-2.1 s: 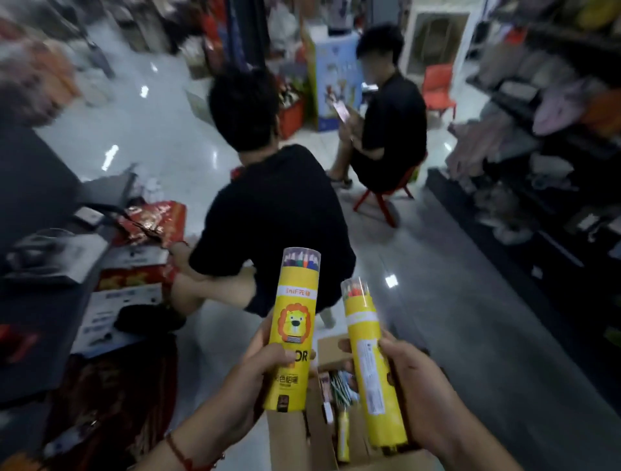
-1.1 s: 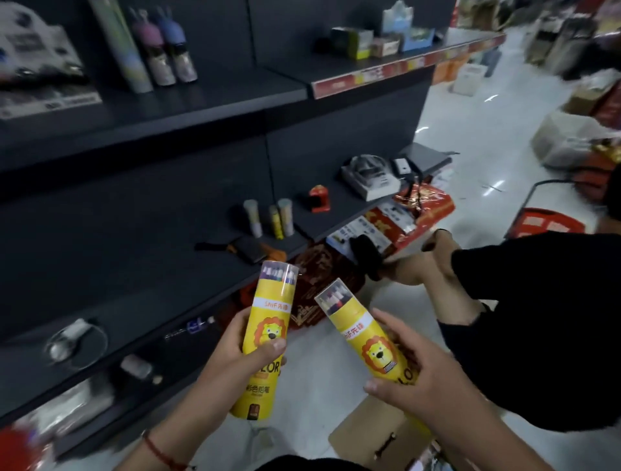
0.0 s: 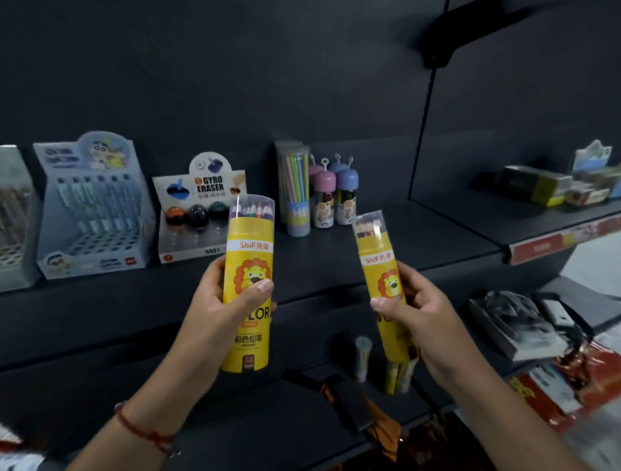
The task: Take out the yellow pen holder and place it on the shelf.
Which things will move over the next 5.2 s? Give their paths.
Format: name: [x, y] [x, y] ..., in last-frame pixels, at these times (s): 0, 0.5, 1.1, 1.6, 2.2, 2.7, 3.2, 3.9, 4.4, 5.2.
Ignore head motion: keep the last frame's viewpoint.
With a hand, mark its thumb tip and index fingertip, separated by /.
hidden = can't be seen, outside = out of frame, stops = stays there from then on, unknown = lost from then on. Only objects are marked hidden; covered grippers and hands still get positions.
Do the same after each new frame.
wide yellow pencil tube: [248, 284] [325, 206] [333, 207] [345, 211] [396, 191] [426, 185] [382, 184] [374, 177] [373, 186] [373, 186]
slim yellow pencil tube: [385, 287] [381, 187] [365, 173] [361, 173] [386, 153] [386, 153] [386, 153] [386, 153] hidden hidden
left hand: [272, 286]/[254, 257] [337, 208]/[327, 197] [344, 212]/[332, 199] [357, 217]/[337, 205] [399, 203]/[384, 184] [376, 242]/[376, 226] [375, 243]/[376, 232] [378, 248]/[382, 236] [476, 367]/[492, 354] unknown
right hand: [372, 299]/[382, 262] [372, 201]/[379, 184] [356, 209]/[359, 200] [351, 207]/[356, 192] [379, 243]/[379, 202] [408, 231]/[409, 204] [371, 222]/[373, 195] [372, 215]/[379, 190] [516, 309]/[520, 294] unknown

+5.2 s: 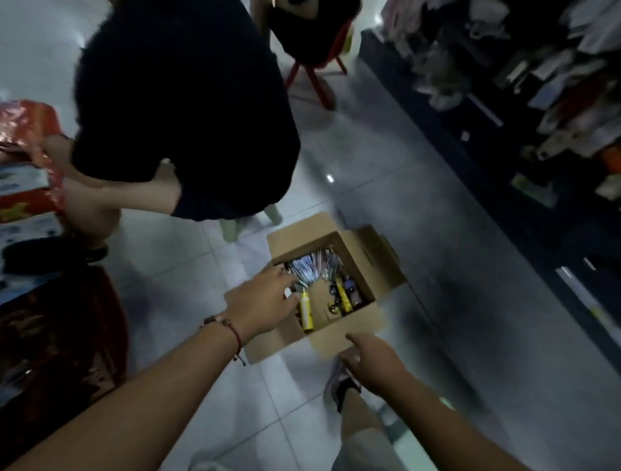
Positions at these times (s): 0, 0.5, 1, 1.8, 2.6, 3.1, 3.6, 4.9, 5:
wide yellow pencil tube: [306, 310] [306, 310] [304, 307] [288, 263] outside outside hidden hidden hidden
slim yellow pencil tube: [343, 294] [343, 294] [340, 290] [332, 251] [242, 221] hidden hidden hidden hidden
left hand: [300, 294]/[300, 283] [324, 293]/[318, 292] [313, 314]/[298, 307] [302, 263]/[287, 250] outside unknown
right hand: [342, 354]/[347, 332] [348, 296]/[346, 293] [340, 303]/[344, 299] [346, 283]/[341, 274] [270, 252]/[254, 255] unknown

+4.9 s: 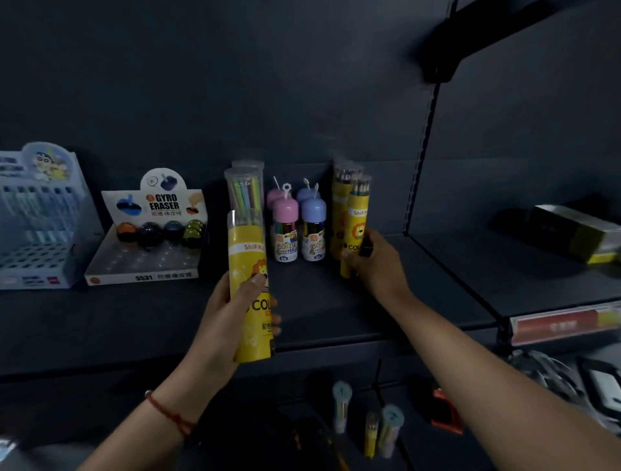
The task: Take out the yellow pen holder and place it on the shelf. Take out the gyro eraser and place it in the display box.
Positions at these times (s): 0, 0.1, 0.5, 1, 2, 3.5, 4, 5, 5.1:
wide yellow pencil tube: [250, 286] [256, 288] [253, 289] [306, 314] [361, 236] hidden hidden hidden hidden
left hand: [265, 277]/[266, 271] [281, 280]/[272, 275] [273, 281]/[270, 275] [312, 320]/[323, 304] [299, 333]/[304, 298] unknown
right hand: [345, 251]/[351, 231] [344, 250]/[350, 230] [343, 250]/[360, 228] [301, 380]/[306, 323] [340, 275]/[362, 248] unknown

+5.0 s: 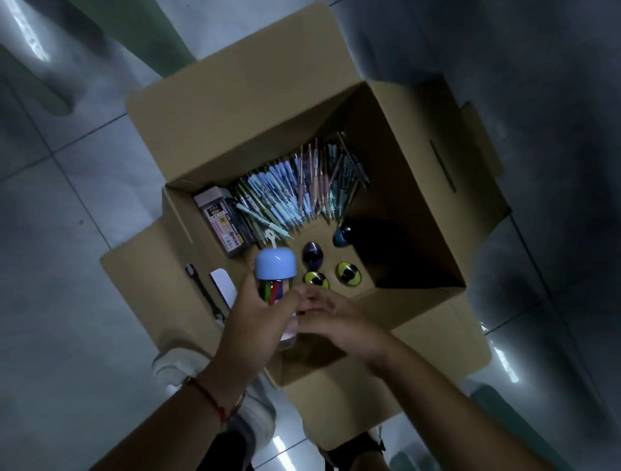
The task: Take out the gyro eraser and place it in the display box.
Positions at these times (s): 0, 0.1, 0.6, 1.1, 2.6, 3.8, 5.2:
blue-capped marker bottle: [277, 294] [254, 282] [212, 295] [146, 334] hidden hidden hidden
purple gyro eraser: [312, 255] [312, 255] [311, 274] [316, 326] hidden hidden hidden
green and black gyro eraser: [316, 282] [314, 284] [300, 296] [280, 314] hidden hidden hidden
left hand: [300, 289]/[285, 283] [282, 282]/[257, 278] [234, 281]/[228, 283] [171, 325]/[129, 349] unknown
right hand: [286, 329]/[286, 300] [281, 308]/[295, 271] [317, 294]/[304, 272] [289, 300]/[298, 302] unknown

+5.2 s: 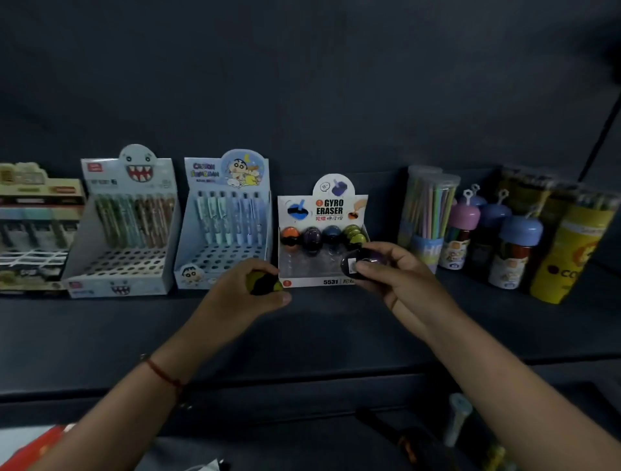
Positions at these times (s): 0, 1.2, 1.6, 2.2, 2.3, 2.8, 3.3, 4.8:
purple gyro eraser: [363, 264] [311, 240] [313, 243] stops
green and black gyro eraser: [263, 284] [262, 291] [267, 293] [294, 309] [304, 310] [388, 233] [365, 249] hidden
left hand: [292, 296]/[280, 274] [281, 296]/[264, 276] [285, 301]/[274, 277] [316, 332]/[313, 277] [320, 331]/[318, 275] [314, 334]/[324, 286] [314, 332]/[322, 286] unknown
right hand: [358, 265]/[359, 245] [320, 245]/[311, 230] [317, 245]/[309, 235] [297, 314]/[291, 306] [307, 312]/[302, 309] [373, 239]/[374, 219] [364, 254]/[363, 237] unknown

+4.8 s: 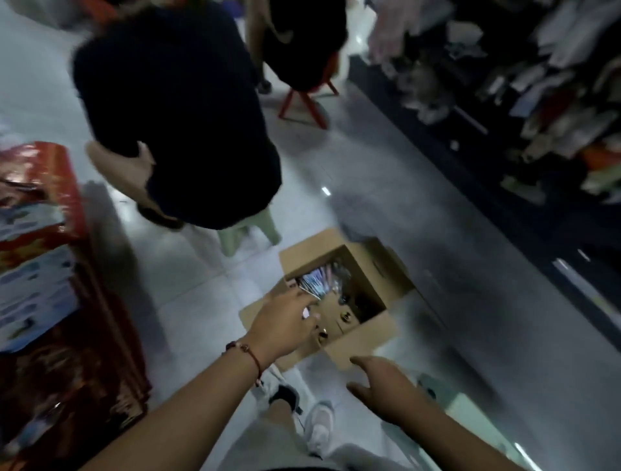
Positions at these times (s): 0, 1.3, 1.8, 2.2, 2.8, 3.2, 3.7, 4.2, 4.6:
green and black gyro eraser: [322, 335] hidden [317, 298] [303, 250] [147, 366] outside hidden hidden hidden
green and black gyro eraser: [346, 317] [342, 321] [341, 282] [333, 218] [238, 304] outside hidden hidden hidden
left hand: [318, 313]/[318, 300] [323, 330]/[323, 329] [319, 292]/[320, 293] [299, 225]/[314, 241] [147, 347]/[158, 342] outside unknown
right hand: [344, 379]/[350, 351] [343, 322]/[344, 320] [341, 291]/[338, 290] [339, 238]/[327, 222] [250, 310]/[213, 289] outside unknown

